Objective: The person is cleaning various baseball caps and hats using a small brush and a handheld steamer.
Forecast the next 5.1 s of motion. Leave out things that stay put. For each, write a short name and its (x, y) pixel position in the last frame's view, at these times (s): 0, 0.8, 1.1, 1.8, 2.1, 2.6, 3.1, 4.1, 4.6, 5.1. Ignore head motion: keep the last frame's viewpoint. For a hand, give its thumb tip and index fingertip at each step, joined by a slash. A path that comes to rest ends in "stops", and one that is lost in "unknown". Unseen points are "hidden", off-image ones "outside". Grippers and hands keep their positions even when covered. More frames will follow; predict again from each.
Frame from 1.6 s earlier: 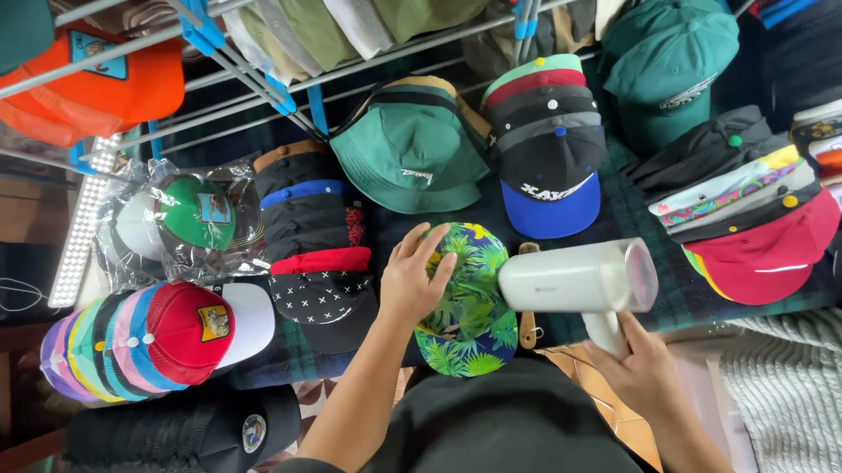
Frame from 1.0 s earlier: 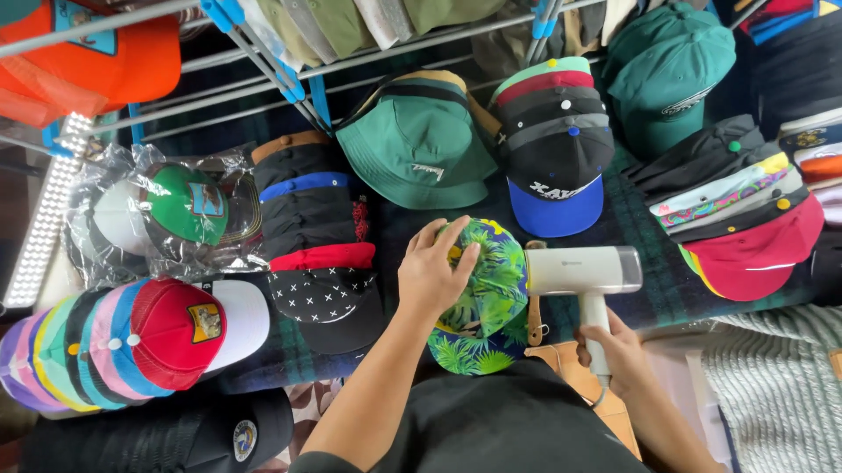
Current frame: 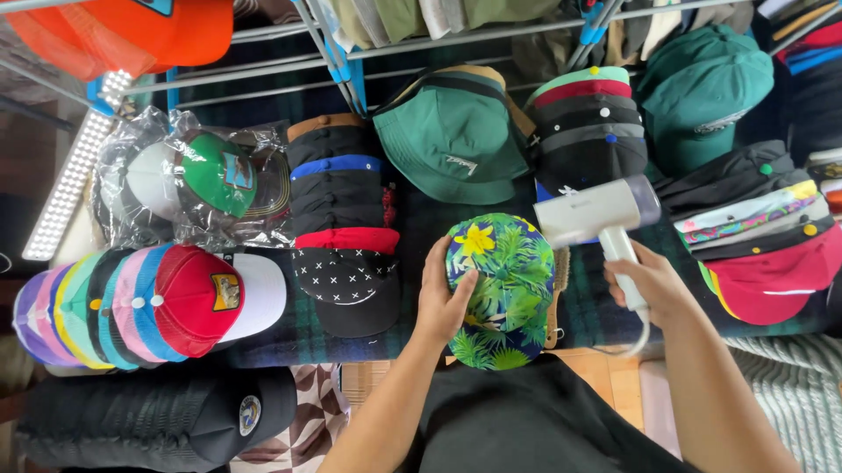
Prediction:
white handheld steamer: (599, 215) (447, 251) (397, 246) (411, 197) (417, 194) (401, 236) (385, 299) (512, 393) (589, 346) (474, 390)
left hand: (473, 273)/(448, 239) (476, 308)/(463, 279) (427, 291)/(412, 285) (408, 238)/(407, 232) (412, 252)/(411, 229) (401, 292)/(400, 270) (397, 345)/(391, 349) (506, 435)/(489, 393) (559, 386)/(558, 334) (482, 431)/(462, 398)
right hand: (609, 268)/(606, 253) (467, 367)/(473, 293) (500, 275)/(506, 233) (481, 275)/(499, 227) (480, 275)/(514, 223) (508, 261)/(509, 225) (503, 260)/(494, 235) (498, 268)/(492, 239) (504, 278)/(495, 241) (507, 273)/(496, 240)

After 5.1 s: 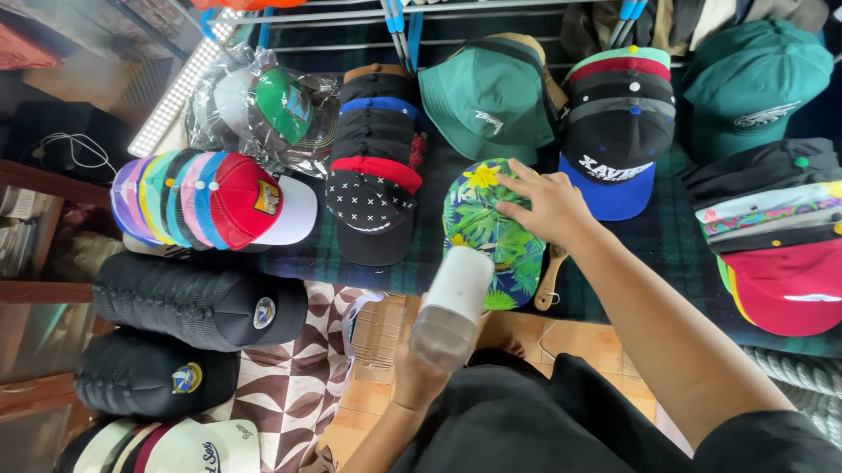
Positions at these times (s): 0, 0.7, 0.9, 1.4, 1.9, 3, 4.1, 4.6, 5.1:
white handheld steamer: (451, 309) (526, 243) (540, 247) (572, 286) (514, 317) (653, 274) (659, 251) stops
small wooden brush: (550, 269) (550, 269) (550, 269) (550, 269) (550, 269) (550, 269) (575, 229) (591, 176) (541, 128)
left hand: (451, 349)/(437, 311) (485, 299)/(480, 242) (470, 221)/(478, 209) (510, 208)/(528, 184) (507, 202)/(527, 177) (509, 201)/(509, 164) (520, 193)/(517, 162) (485, 181)/(476, 149) (446, 189)/(452, 171)
right hand: (500, 204)/(498, 177) (484, 272)/(490, 251) (506, 273)/(516, 276) (545, 298)/(541, 312) (481, 323)/(483, 334) (633, 283)/(629, 286) (533, 268)/(562, 272) (584, 249)/(587, 234) (571, 188)/(561, 171)

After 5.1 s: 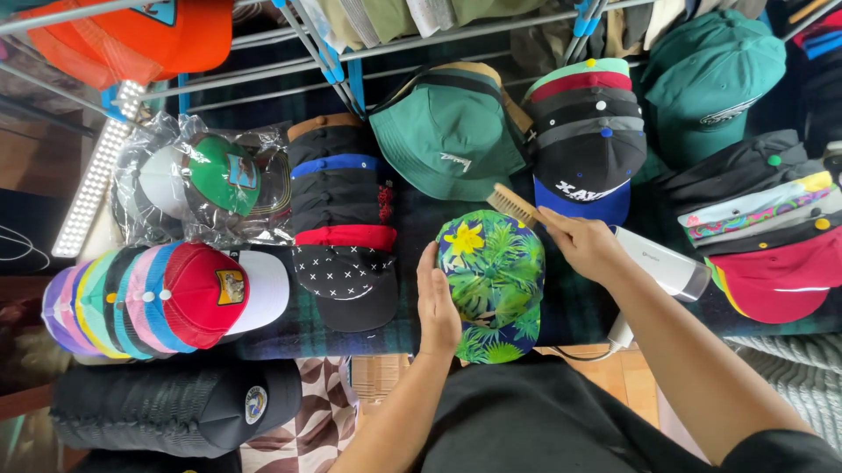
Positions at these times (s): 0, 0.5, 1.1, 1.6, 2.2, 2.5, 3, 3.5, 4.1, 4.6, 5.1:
small wooden brush: (529, 214) (517, 268) (505, 305) (560, 316) (524, 367) (507, 315) (400, 335) (540, 376) (428, 233) (350, 276) (545, 298)
left hand: (433, 272)/(432, 243) (446, 272)/(434, 243) (440, 265)/(435, 242) (440, 266)/(435, 243) (430, 276)/(430, 247) (428, 276)/(431, 249) (428, 276)/(430, 248) (427, 302)/(426, 269) (451, 338)/(451, 342) (449, 351)/(450, 350) (451, 336)/(451, 335)
right hand: (557, 231)/(544, 213) (548, 290)/(543, 269) (539, 321)/(534, 298) (566, 342)/(571, 310) (542, 400)/(555, 368) (526, 340)/(549, 317) (443, 348)/(440, 331) (570, 407)/(582, 384) (513, 243)/(510, 239) (424, 244)/(425, 241) (589, 322)/(584, 298)

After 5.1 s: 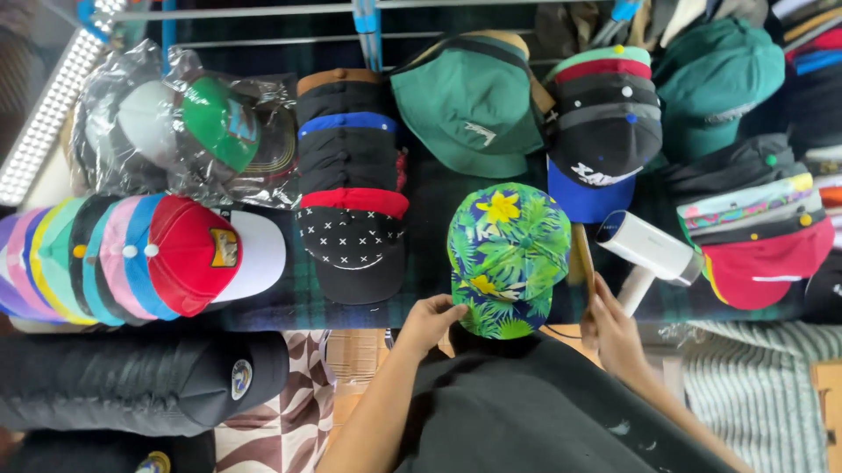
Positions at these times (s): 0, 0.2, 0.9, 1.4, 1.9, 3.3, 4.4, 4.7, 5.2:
small wooden brush: (584, 269) (559, 321) (573, 327) (552, 275) (554, 201) (581, 260) (530, 338) (531, 356) (555, 324)
left hand: (466, 310)/(465, 309) (459, 292)/(461, 298) (406, 262)/(447, 281) (464, 309)/(465, 310) (464, 305)/(464, 305) (450, 265)/(466, 291) (414, 260)/(451, 286) (415, 265)/(444, 290) (451, 302)/(451, 300)
right hand: (599, 301)/(593, 278) (579, 361)/(570, 336) (582, 351)/(586, 334) (547, 311)/(551, 294) (568, 238)/(569, 227) (564, 291)/(577, 269) (535, 373)/(534, 367) (547, 384)/(547, 365) (558, 355)/(567, 337)

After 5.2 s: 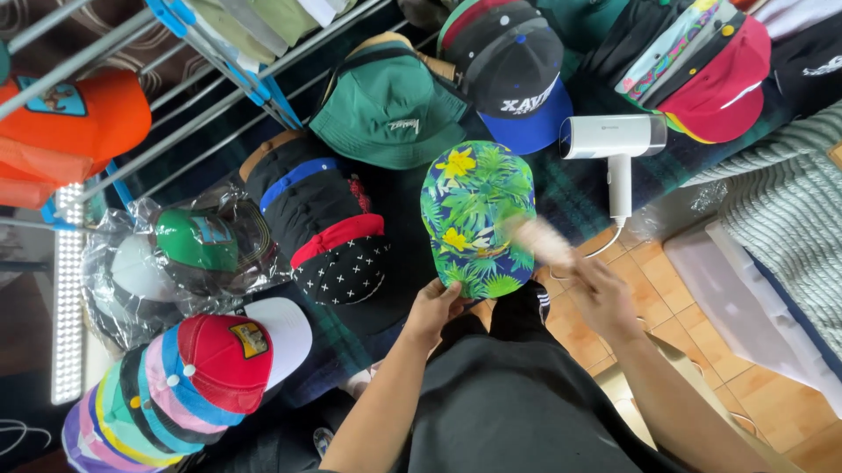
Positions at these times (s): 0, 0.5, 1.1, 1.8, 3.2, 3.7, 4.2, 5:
white handheld steamer: (613, 139) (613, 139) (613, 139) hidden (614, 133) (584, 110) (475, 84) (377, 185)
small wooden brush: (550, 248) (541, 205) (483, 185) (408, 204) (546, 186) stops
left hand: (460, 282)/(461, 281) (459, 283)/(459, 280) (462, 282)/(466, 283) (479, 290)/(482, 292) (491, 275)/(489, 269) (464, 263)/(463, 264) (461, 271)/(459, 269) (425, 284)/(454, 274)
right hand: (575, 275)/(574, 256) (555, 226)/(555, 204) (531, 198)/(515, 189) (420, 185)/(423, 195) (615, 178)/(626, 164) (602, 164)/(604, 148) (527, 126)/(511, 85) (443, 184)/(407, 155)

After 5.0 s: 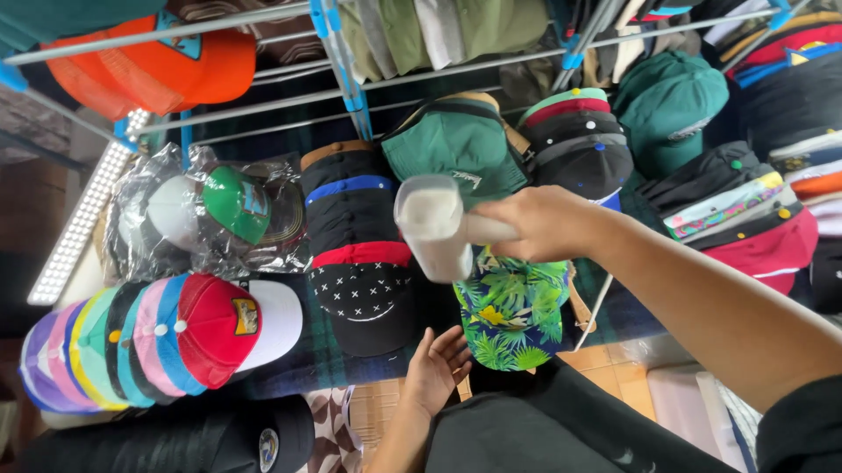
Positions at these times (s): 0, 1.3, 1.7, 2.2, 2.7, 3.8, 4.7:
white handheld steamer: (437, 230) (640, 307) (571, 379) (480, 361) (624, 367) (638, 254) (669, 259)
left hand: (431, 330)/(460, 330) (443, 307)/(465, 317) (447, 307)/(476, 318) (415, 320)/(460, 329) (430, 316)/(464, 331) (429, 295)/(453, 298) (546, 250)/(524, 222)
right hand: (495, 253)/(471, 213) (646, 365)/(646, 352) (588, 429)/(594, 415) (505, 408)/(509, 381) (602, 416)/(618, 438) (623, 301)/(619, 299) (622, 291)/(625, 299)

